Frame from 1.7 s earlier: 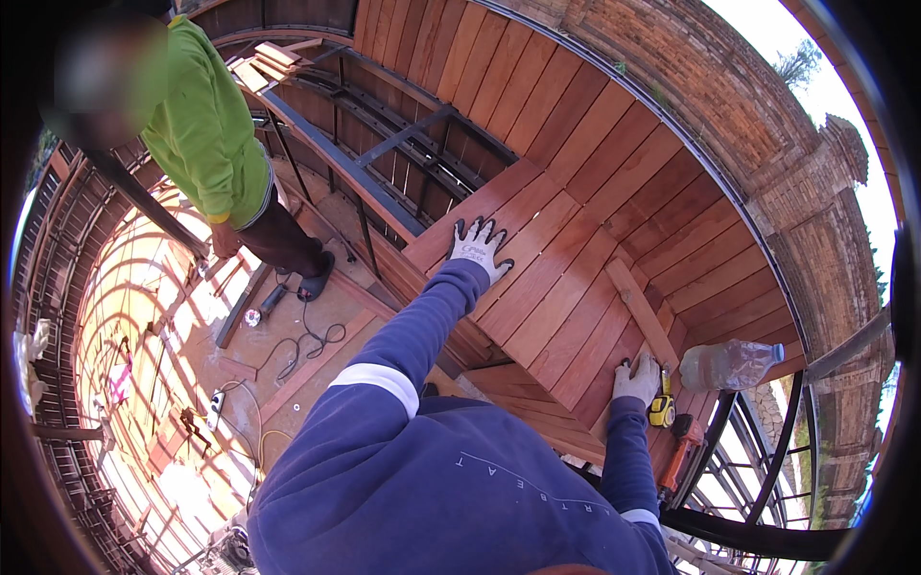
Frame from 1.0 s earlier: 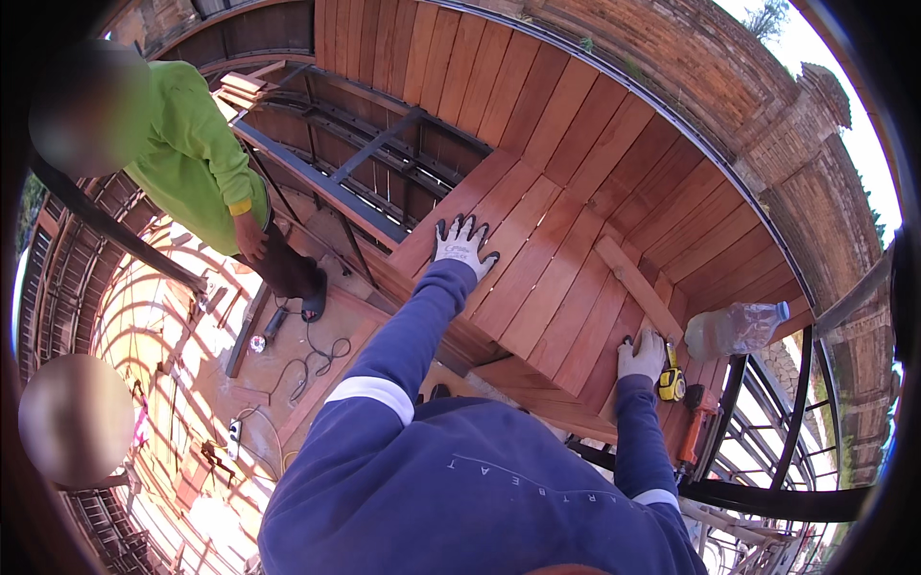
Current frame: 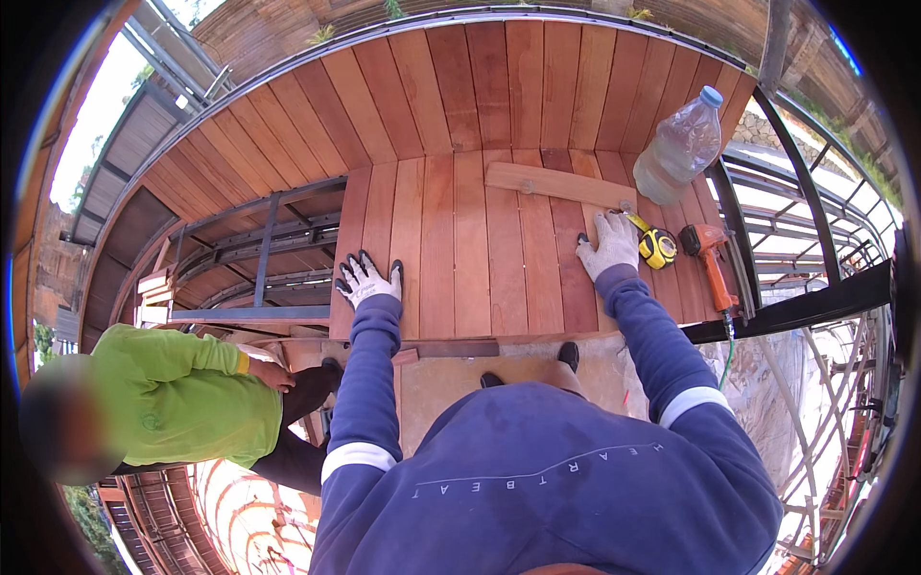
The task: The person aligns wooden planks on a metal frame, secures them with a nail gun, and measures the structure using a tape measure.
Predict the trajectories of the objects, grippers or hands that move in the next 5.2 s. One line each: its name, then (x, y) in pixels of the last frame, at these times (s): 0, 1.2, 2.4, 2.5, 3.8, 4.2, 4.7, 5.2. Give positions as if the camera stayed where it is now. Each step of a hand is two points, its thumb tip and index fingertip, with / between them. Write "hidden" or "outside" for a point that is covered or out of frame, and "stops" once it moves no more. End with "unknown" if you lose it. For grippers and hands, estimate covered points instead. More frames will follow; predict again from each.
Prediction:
left hand: (396, 266)/(359, 252) (442, 273)/(422, 239) (475, 217)/(443, 202) (478, 227)/(445, 210) (504, 457)/(506, 459) (496, 451)/(501, 453) (507, 451)/(510, 456) (513, 451)/(514, 455)
right hand: (584, 244)/(600, 217) (561, 241)/(580, 206) (532, 229)/(497, 205) (531, 229)/(497, 205) (376, 253)/(347, 241) (360, 261)/(334, 249) (339, 275)/(337, 264) (333, 274)/(339, 262)

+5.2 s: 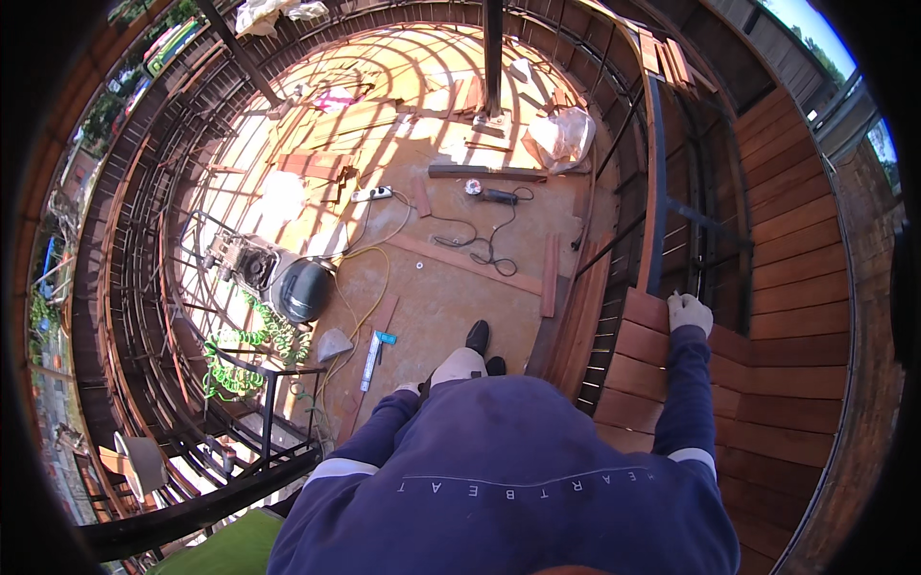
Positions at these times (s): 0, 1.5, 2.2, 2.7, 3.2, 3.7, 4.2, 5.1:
left hand: (433, 394)/(425, 389) (424, 396)/(419, 395) (422, 392)/(417, 393) (420, 388)/(415, 385) (421, 388)/(415, 386) (421, 400)/(417, 397) (420, 405)/(415, 407) (405, 361)/(399, 364)
right hand: (674, 297)/(681, 303) (675, 294)/(681, 302) (675, 297)/(681, 304) (672, 297)/(679, 303) (676, 295)/(681, 296) (679, 296)/(685, 295) (684, 300)/(691, 299) (692, 304)/(708, 301)

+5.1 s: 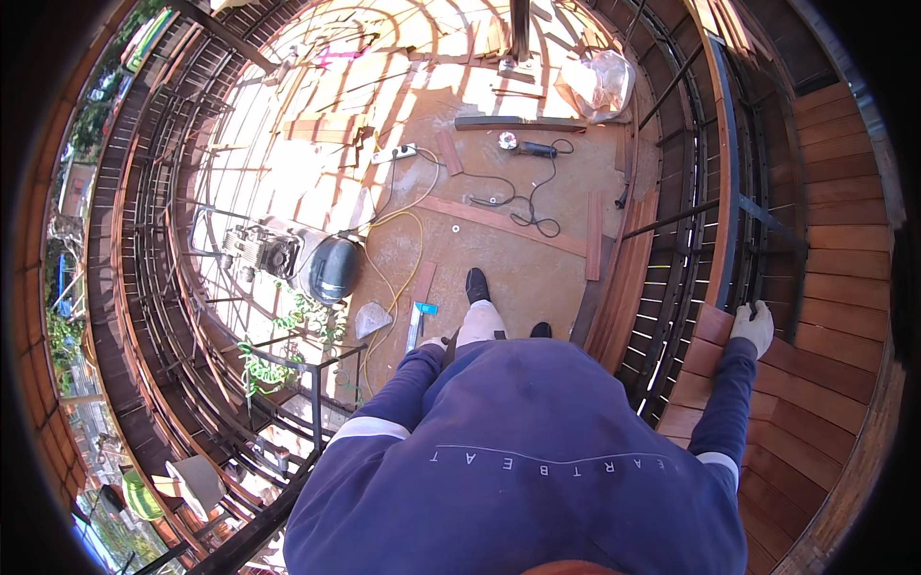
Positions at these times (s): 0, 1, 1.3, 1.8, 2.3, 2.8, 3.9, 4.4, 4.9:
left hand: (453, 344)/(446, 346) (457, 261)/(453, 265) (457, 265)/(456, 262) (520, 235)/(513, 237) (471, 199)/(464, 197) (484, 193)/(479, 191) (522, 245)/(521, 240) (654, 468)/(674, 477) unknown
right hand: (748, 305)/(761, 303) (697, 382)/(720, 384) (695, 384)/(718, 387) (692, 386)/(715, 388) (671, 388)/(692, 401) (455, 338)/(449, 346) (464, 398)/(459, 393) (434, 426)/(432, 421) (404, 353)/(400, 348)

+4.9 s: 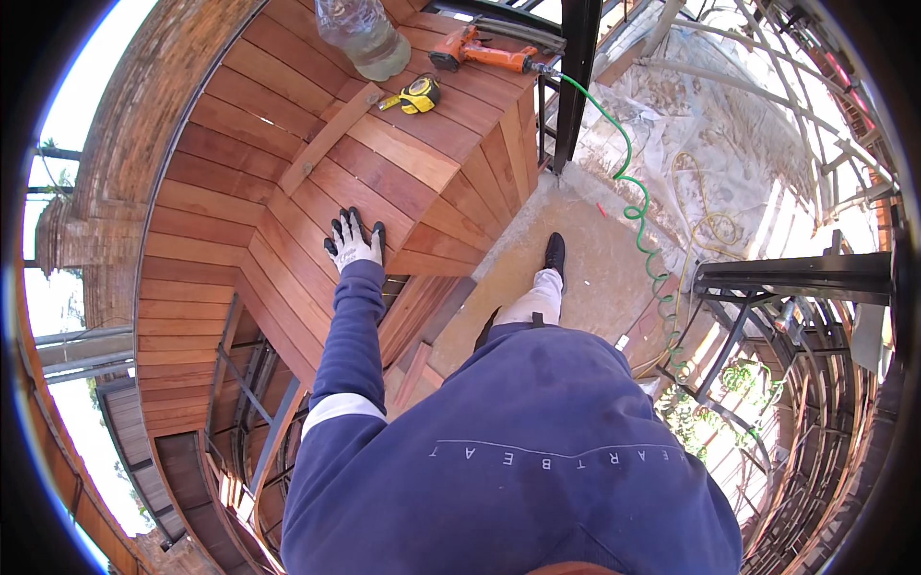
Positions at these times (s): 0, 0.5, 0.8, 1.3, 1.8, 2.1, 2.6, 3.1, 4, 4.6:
right hand: (607, 380)/(611, 380) (627, 302)/(626, 301) (618, 328)/(620, 330) (620, 329)/(620, 331) (621, 330)/(620, 333) (618, 330)/(617, 332) (618, 327)/(616, 329) (613, 322)/(615, 322) (615, 327)/(613, 329) (630, 328)/(633, 325)

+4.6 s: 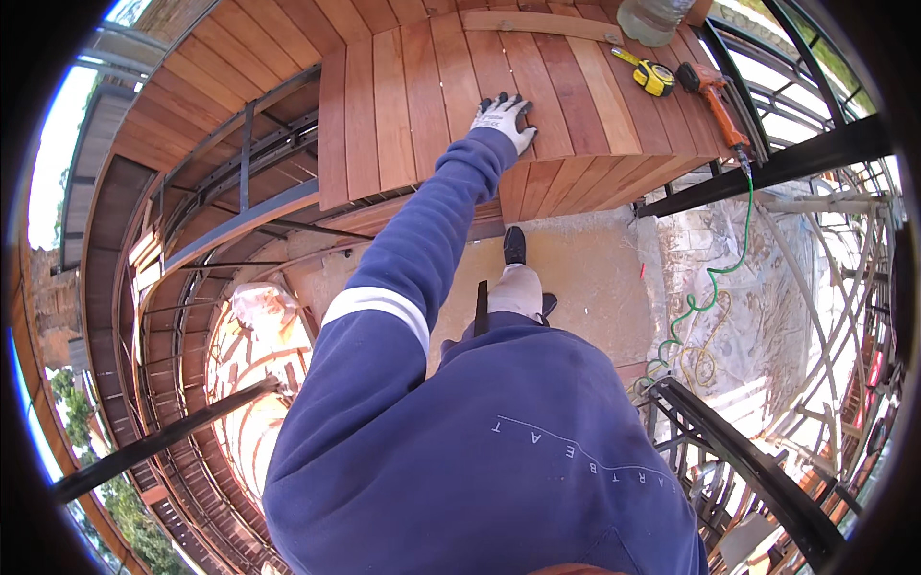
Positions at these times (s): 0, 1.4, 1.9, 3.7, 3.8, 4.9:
short reddish wooden plank: (391, 256) (391, 256) (391, 256) (391, 256) (391, 256) (345, 315)
left hand: (537, 131)/(533, 106) (430, 371)/(430, 377) (439, 328)/(441, 327) (433, 341)/(422, 343) (431, 342)/(420, 345) (324, 329)/(329, 308)
right hand: (602, 376)/(602, 376) (496, 287)/(507, 283) (524, 235)/(532, 227) (409, 256)/(394, 242) (410, 256)/(394, 242) (399, 335)/(361, 308)

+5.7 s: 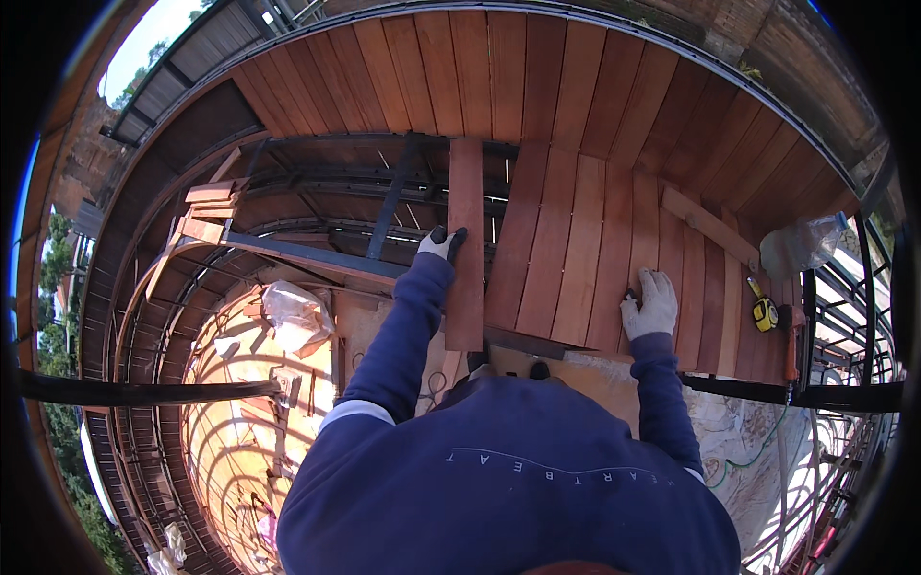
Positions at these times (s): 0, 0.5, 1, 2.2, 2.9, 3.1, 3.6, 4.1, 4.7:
short reddish wooden plank: (465, 244) (498, 239) stops
left hand: (461, 235)/(455, 237) (494, 221)/(488, 224) (491, 232)/(487, 242) (490, 236)/(486, 241) (491, 239)/(483, 245) (486, 258)/(476, 262) stops

